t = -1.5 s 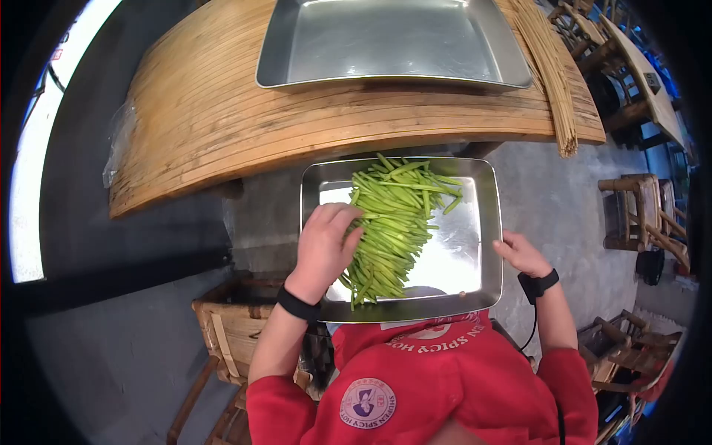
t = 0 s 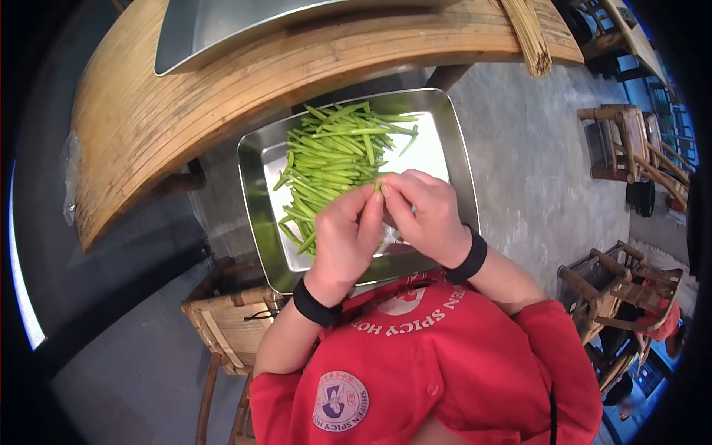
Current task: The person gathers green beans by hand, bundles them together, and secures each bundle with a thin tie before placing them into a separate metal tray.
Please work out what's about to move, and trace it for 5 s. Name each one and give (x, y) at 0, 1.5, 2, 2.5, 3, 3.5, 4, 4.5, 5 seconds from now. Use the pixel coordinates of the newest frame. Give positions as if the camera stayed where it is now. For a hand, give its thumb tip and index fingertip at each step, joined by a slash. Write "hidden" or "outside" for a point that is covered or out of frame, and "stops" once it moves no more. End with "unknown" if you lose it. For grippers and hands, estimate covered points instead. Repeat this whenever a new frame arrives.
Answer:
handful of green beans: (378, 189) (352, 254) (370, 247) (367, 238) (369, 243) (371, 246) (361, 238) (367, 260) (343, 268)
left hand: (379, 202)/(381, 194) (360, 262)/(359, 248) (381, 249)/(380, 244) (375, 246)/(378, 245) (317, 226)/(320, 213) (373, 250)/(370, 238) (375, 234)/(375, 227) (382, 266)/(385, 269) (360, 273)/(361, 271)
right hand: (389, 195)/(385, 188) (375, 246)/(367, 237) (395, 246)/(388, 239) (397, 237)/(390, 234) (396, 215)/(391, 213) (396, 245)/(385, 234) (390, 228)/(384, 222) (395, 256)/(392, 257) (407, 247)/(398, 252)

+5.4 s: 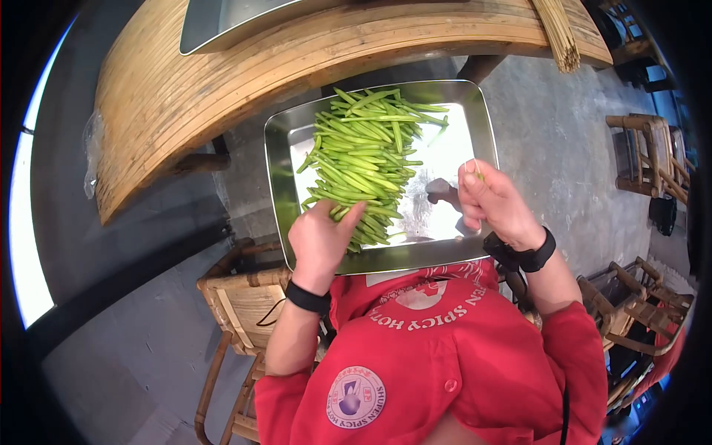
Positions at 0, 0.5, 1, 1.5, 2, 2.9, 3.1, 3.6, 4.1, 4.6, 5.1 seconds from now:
handful of green beans: (338, 212) (344, 217) (345, 226) (370, 258) (368, 229) (348, 226) (360, 207) (393, 251) (388, 235) (370, 248) (377, 246)
left hand: (358, 205)/(340, 210) (361, 212)/(352, 209) (366, 221)/(369, 215) (386, 256)/(385, 251) (385, 222)/(388, 224) (370, 229)/(355, 228) (367, 209)/(351, 204) (402, 253)/(406, 238) (405, 233)/(403, 228) (390, 250)/(396, 252) (396, 252)/(395, 247)
right hand: (467, 173)/(459, 187) (390, 222)/(397, 218) (395, 228)/(389, 226) (407, 250)/(397, 243) (392, 217)/(386, 207) (469, 175)/(459, 187) (452, 183)/(449, 194) (428, 239)/(418, 231) (414, 229)/(402, 215) (435, 238)/(419, 234) (419, 250)/(414, 223)

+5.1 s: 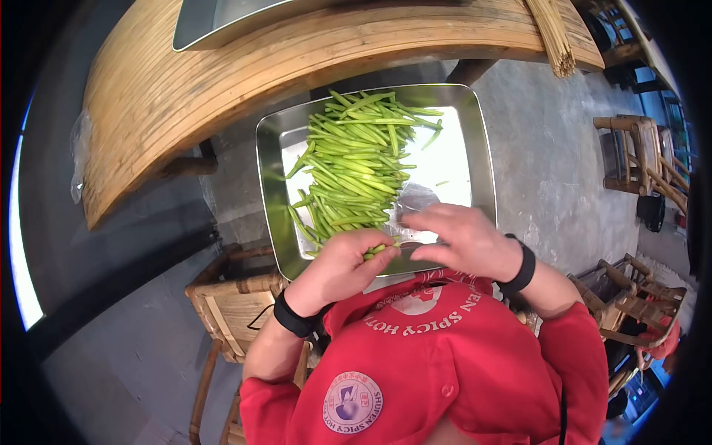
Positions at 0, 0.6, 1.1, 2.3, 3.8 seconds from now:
handful of green beans: (375, 250) (321, 245) (340, 236) (368, 228) (320, 240)
left hand: (394, 255)/(393, 251) (340, 245)/(343, 250) (364, 237)/(363, 231) (389, 227)/(395, 220) (329, 217)/(337, 210)
right hand: (418, 253)/(412, 226) (459, 224)/(461, 219) (393, 171)/(394, 162) (392, 215)/(393, 208) (361, 202)/(359, 193)

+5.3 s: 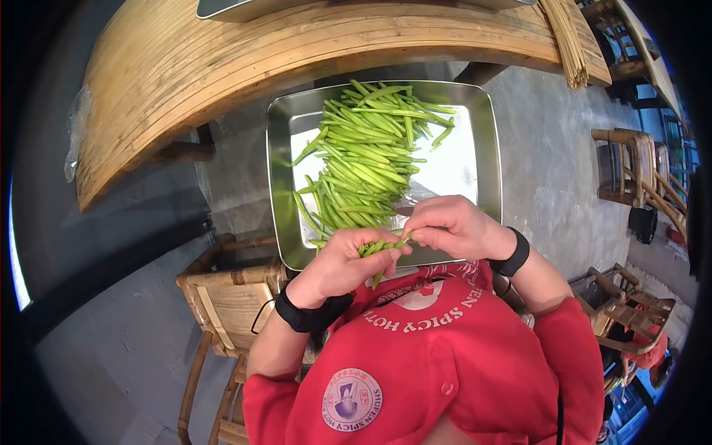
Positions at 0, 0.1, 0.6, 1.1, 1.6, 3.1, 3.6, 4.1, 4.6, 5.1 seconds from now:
handful of green beans: (377, 250) (377, 251) (379, 250) (367, 247) (341, 277) hidden hidden hidden (416, 216) (358, 182)
left hand: (396, 254)/(406, 252) (396, 256)/(406, 255) (400, 254)/(406, 253) (386, 251)/(395, 249) (359, 268)/(363, 264) unknown
right hand: (416, 237)/(408, 236) (419, 236)/(411, 236) (410, 250)/(404, 237) (420, 221)/(427, 218) (373, 197)/(379, 194) unknown

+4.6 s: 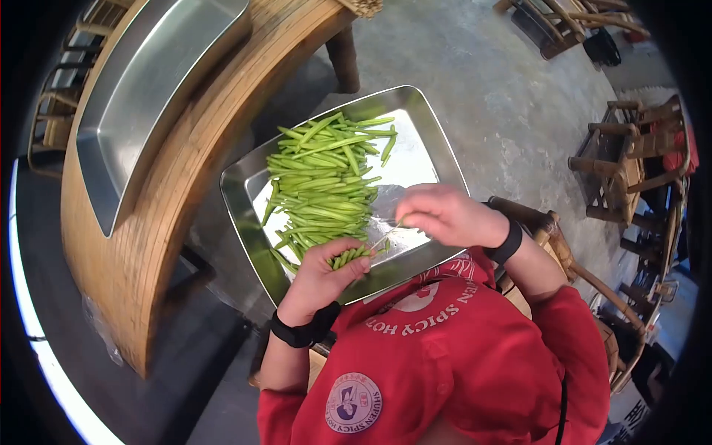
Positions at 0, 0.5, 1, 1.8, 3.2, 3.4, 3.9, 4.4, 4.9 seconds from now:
handful of green beans: (349, 257) (294, 260) (344, 272) (344, 257) (334, 264) (345, 275) (345, 256) (356, 278) (327, 284)
left hand: (367, 262)/(373, 253) (307, 258)/(303, 253) (348, 276)/(337, 263) (362, 251)/(362, 244) (327, 265)/(323, 251) (349, 272)/(342, 261) (364, 248)/(357, 239) (371, 283)/(374, 273) (346, 285)/(347, 280)
right hand: (407, 226)/(404, 223) (387, 239)/(388, 236) (368, 266)/(371, 260) (364, 250)/(356, 241) (366, 255)/(362, 247) (378, 263)/(376, 259) (361, 241)/(356, 235) (388, 259)/(379, 258) (361, 241)/(346, 237)

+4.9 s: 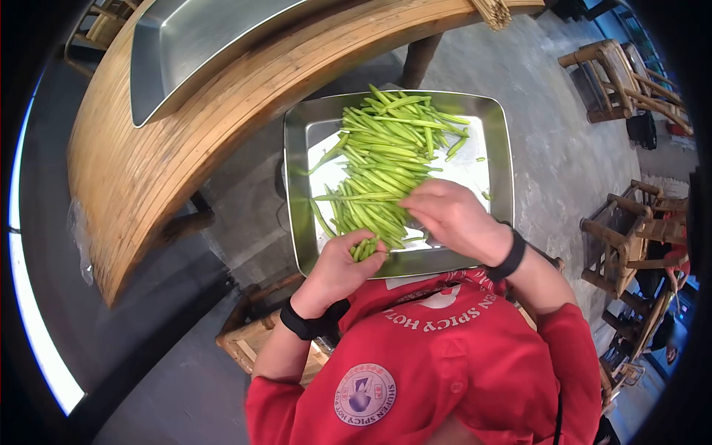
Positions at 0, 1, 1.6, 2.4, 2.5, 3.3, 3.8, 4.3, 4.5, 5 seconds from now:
handful of green beans: (364, 249) (392, 255) (390, 240) (355, 240) (356, 239) (390, 230) (319, 234) (339, 240) (378, 248) (382, 246)
left hand: (384, 256)/(386, 251) (405, 259)/(401, 247) (410, 246)/(412, 237) (374, 243)/(370, 236) (374, 241)/(371, 235) (409, 231)/(400, 218) (339, 228)/(339, 218) (362, 233)/(361, 228) (398, 252)/(395, 242) (402, 254)/(396, 242)
right hand: (418, 214)/(406, 204) (424, 257)/(418, 249) (430, 229)/(418, 225) (408, 215)/(409, 210) (408, 210)/(413, 208) (420, 228)/(413, 213) (441, 213)/(436, 209) (397, 233)/(400, 229) (411, 257)/(408, 247) (415, 249)/(413, 242)

